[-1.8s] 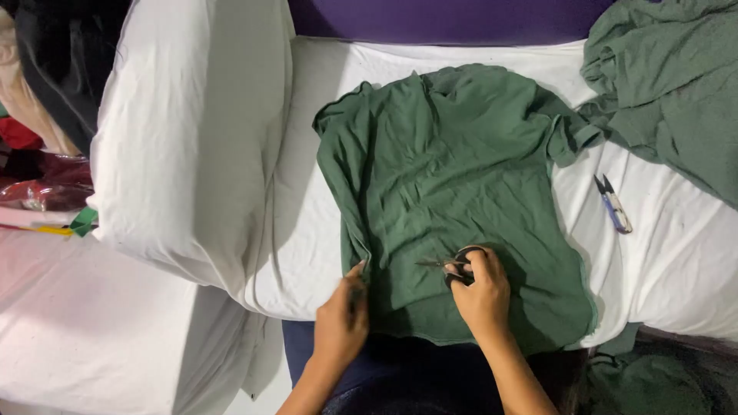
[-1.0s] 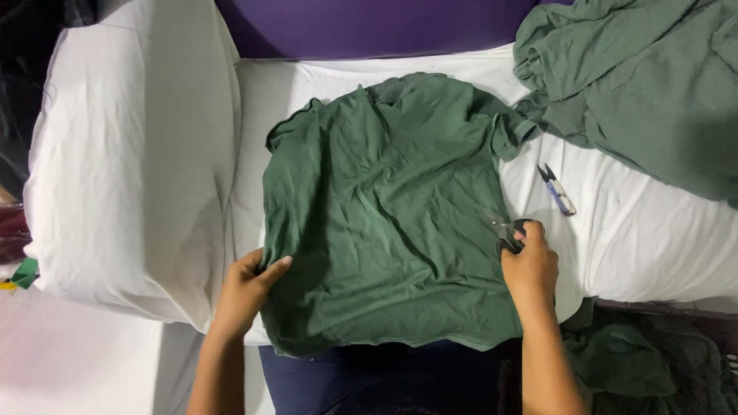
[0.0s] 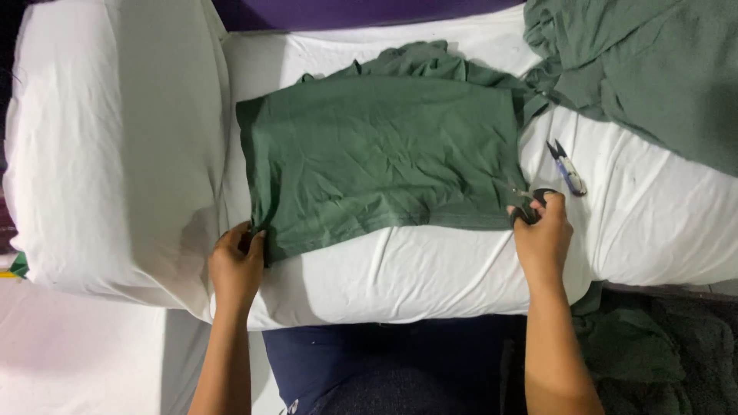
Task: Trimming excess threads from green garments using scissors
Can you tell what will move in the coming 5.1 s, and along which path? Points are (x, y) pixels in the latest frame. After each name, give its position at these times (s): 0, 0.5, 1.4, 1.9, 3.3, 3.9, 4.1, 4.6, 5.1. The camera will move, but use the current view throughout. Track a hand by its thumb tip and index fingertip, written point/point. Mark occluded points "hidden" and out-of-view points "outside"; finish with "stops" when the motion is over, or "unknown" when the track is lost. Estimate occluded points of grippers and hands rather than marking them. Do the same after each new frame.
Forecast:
green collared shirt: (381, 156) (383, 184) (387, 177) (387, 177) (388, 178) (385, 184) (385, 184) (391, 185) (390, 193)
black-handled scissors: (529, 203) (557, 237) (452, 236) (464, 253) (467, 273) (601, 295) (601, 303) (556, 287) (561, 296)
left hand: (264, 233)/(250, 224) (239, 262)/(224, 250) (382, 293)/(380, 254) (345, 289)/(341, 271) (343, 259)/(346, 254) (335, 294)/(353, 278) (401, 297)/(418, 274) (496, 290)/(509, 275) (329, 272)/(321, 244)
right hand: (509, 210)/(536, 205) (539, 246)/(568, 237) (425, 239)/(446, 224) (428, 260)/(458, 219) (475, 261)/(471, 265) (573, 280)/(593, 275) (570, 286)/(599, 275) (535, 274)/(561, 272) (548, 301)/(563, 297)

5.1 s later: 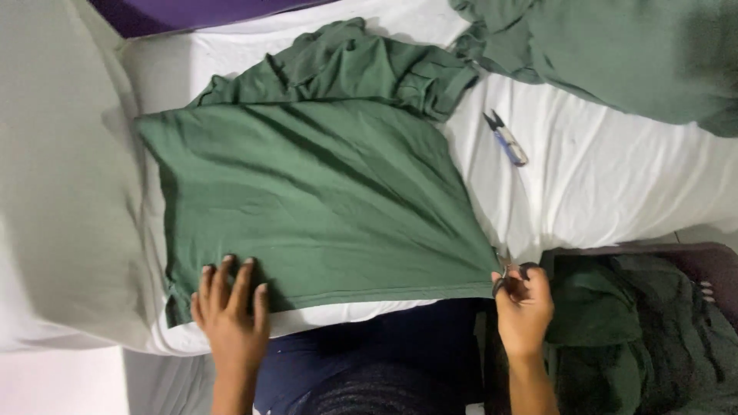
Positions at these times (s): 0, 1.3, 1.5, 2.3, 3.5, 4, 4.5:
green collared shirt: (317, 196) (315, 195) (307, 198) (325, 200) (333, 220) (316, 234) (312, 231)
black-handled scissors: (511, 273) (298, 295) (279, 306) (357, 261) (468, 229) (502, 253) (470, 181)
left hand: (263, 289)/(250, 262) (200, 329)/(193, 314) (215, 338)/(205, 325) (224, 294)/(232, 275) (178, 286)/(165, 271) (152, 306)/(159, 319) (142, 205)/(141, 212)
right hand: (499, 280)/(513, 274) (276, 311)/(289, 289) (258, 326)/(267, 303) (349, 262)/(359, 261) (449, 249)/(476, 231) (473, 270)/(495, 261) (430, 186)/(459, 179)

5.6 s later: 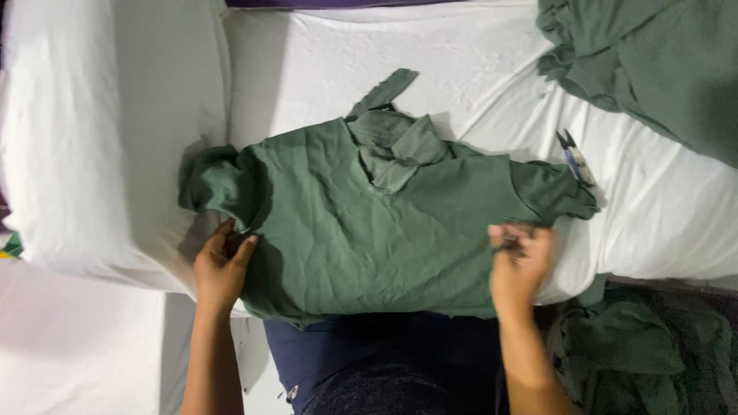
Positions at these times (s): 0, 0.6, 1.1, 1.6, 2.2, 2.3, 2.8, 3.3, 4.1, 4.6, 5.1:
green collared shirt: (381, 225) (399, 244) (376, 155) (392, 159) (391, 197) (392, 194) (389, 200) (386, 199) (390, 187) (392, 186) (393, 192)
black-handled scissors: (511, 243) (646, 279) (663, 260) (683, 236) (555, 278) (553, 265) (580, 188) (471, 224) (510, 234) (510, 226) (483, 227)
left hand: (253, 237)/(236, 225) (217, 295)/(223, 303) outside (169, 277)/(165, 296) (236, 278)/(231, 279) (242, 270)/(227, 262) (257, 233)/(219, 214) (223, 216)/(226, 221) (344, 252)/(336, 226) (326, 243)/(310, 217) (267, 167)/(233, 149)
right hand: (488, 233)/(510, 229) (607, 288)/(619, 295) outside (625, 237)/(675, 230) (538, 282)/(561, 277) (534, 273)/(568, 261) (556, 192)/(582, 192) (467, 224)/(477, 210) (476, 235)/(516, 201) (476, 218)/(488, 216) (462, 221)/(478, 220)

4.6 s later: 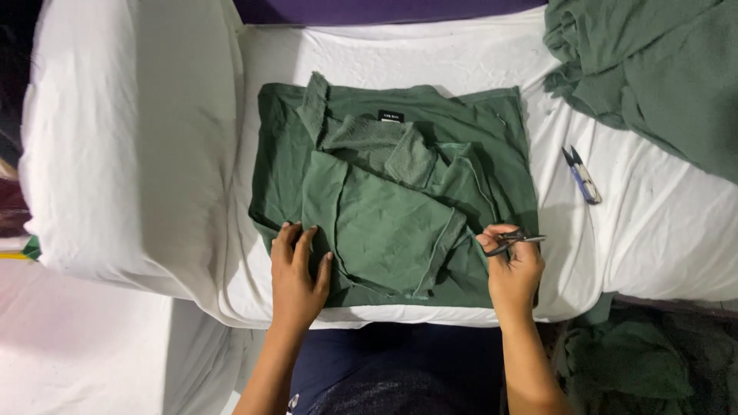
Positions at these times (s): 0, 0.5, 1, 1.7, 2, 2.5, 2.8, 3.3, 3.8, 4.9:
green collared shirt: (394, 198) (396, 204) (405, 208) (416, 226) (404, 223) (404, 228) (403, 229) (411, 240) (406, 241) (404, 234)
black-handled scissors: (511, 241) (484, 241) (495, 241) (534, 198) (521, 161) (547, 182) (550, 166) (478, 266) (475, 286) (419, 254)
left hand: (329, 253)/(314, 227) (275, 177)/(243, 159) (303, 150)/(311, 144) (403, 294)/(393, 252) (377, 273)/(365, 281) (321, 275)/(330, 256) (403, 270)/(413, 240) (374, 242)/(377, 215) (377, 237)/(385, 214) (392, 257)/(383, 223)
right hand: (477, 232)/(489, 231) (463, 235)/(479, 234) (473, 236)/(485, 236) (509, 196)/(534, 195) (502, 171)/(536, 160) (516, 187)/(539, 190) (517, 178)/(540, 171) (449, 268)/(470, 252) (443, 295)/(482, 250) (405, 254)/(422, 249)

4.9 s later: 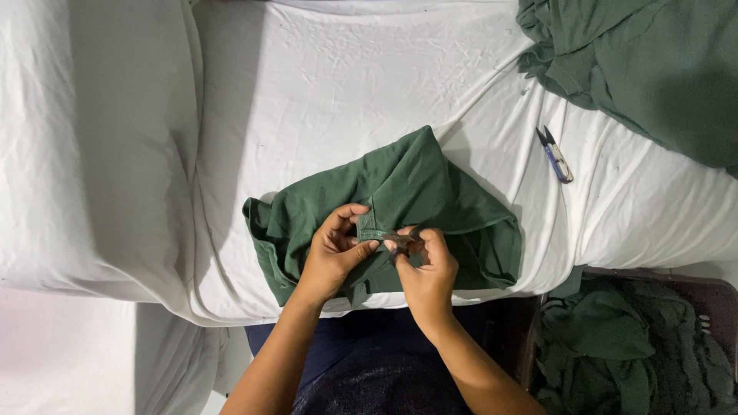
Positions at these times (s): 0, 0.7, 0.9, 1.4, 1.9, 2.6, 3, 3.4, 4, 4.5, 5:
black-handled scissors: (404, 241) (410, 239) (424, 240) (439, 251) (407, 284) (404, 278) (404, 282) (405, 284) (414, 287) (427, 235) (470, 256)
left hand: (375, 245)/(365, 211) (375, 244)/(367, 212) (383, 246)/(386, 227) (398, 242)/(387, 219) (393, 239)/(381, 227) (392, 238)/(380, 225) (393, 239)/(381, 226) (393, 240)/(383, 228) (394, 241)/(384, 227) (390, 246)/(380, 225) (413, 293)/(421, 256)
right hand: (389, 242)/(406, 235) (396, 243)/(418, 236) (403, 242)/(425, 236) (411, 248)/(432, 245) (401, 299)/(395, 309) (409, 289)/(396, 313) (410, 292)/(399, 319) (409, 292)/(398, 320) (405, 301)/(403, 305) (411, 239)/(429, 236) (440, 255)/(467, 250)

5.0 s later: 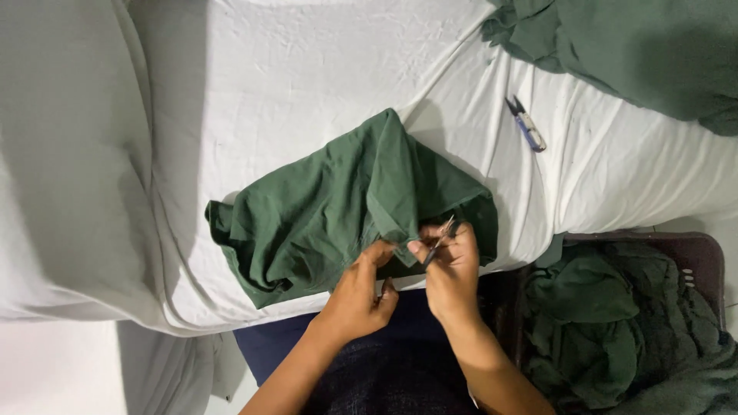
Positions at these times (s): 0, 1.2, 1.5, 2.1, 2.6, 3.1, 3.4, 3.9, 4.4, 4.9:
green collared shirt: (352, 213) (387, 208) (390, 220) (345, 227) (353, 227) (352, 228) (350, 231) (347, 230) stops
black-handled scissors: (442, 239) (699, 218) (651, 207) (461, 206) (468, 217) (497, 239) (453, 217) (485, 250) (456, 216) (478, 212)
left hand: (387, 283)/(390, 245) (364, 181)/(365, 158) (252, 223)/(272, 195) (280, 227)/(278, 208) (303, 245)/(294, 192) (350, 207)/(350, 204) (357, 215)/(352, 202) (363, 216)/(361, 206) (360, 203)/(356, 198) (412, 219)/(413, 189)
right hand: (412, 241)/(439, 233) (641, 218)/(675, 201) (611, 192)/(654, 200) (448, 210)/(460, 197) (448, 220)/(464, 210) (465, 232)/(492, 226) (449, 218)/(460, 211) (452, 242)/(476, 238) (448, 216)/(462, 213) (456, 212)/(478, 211)

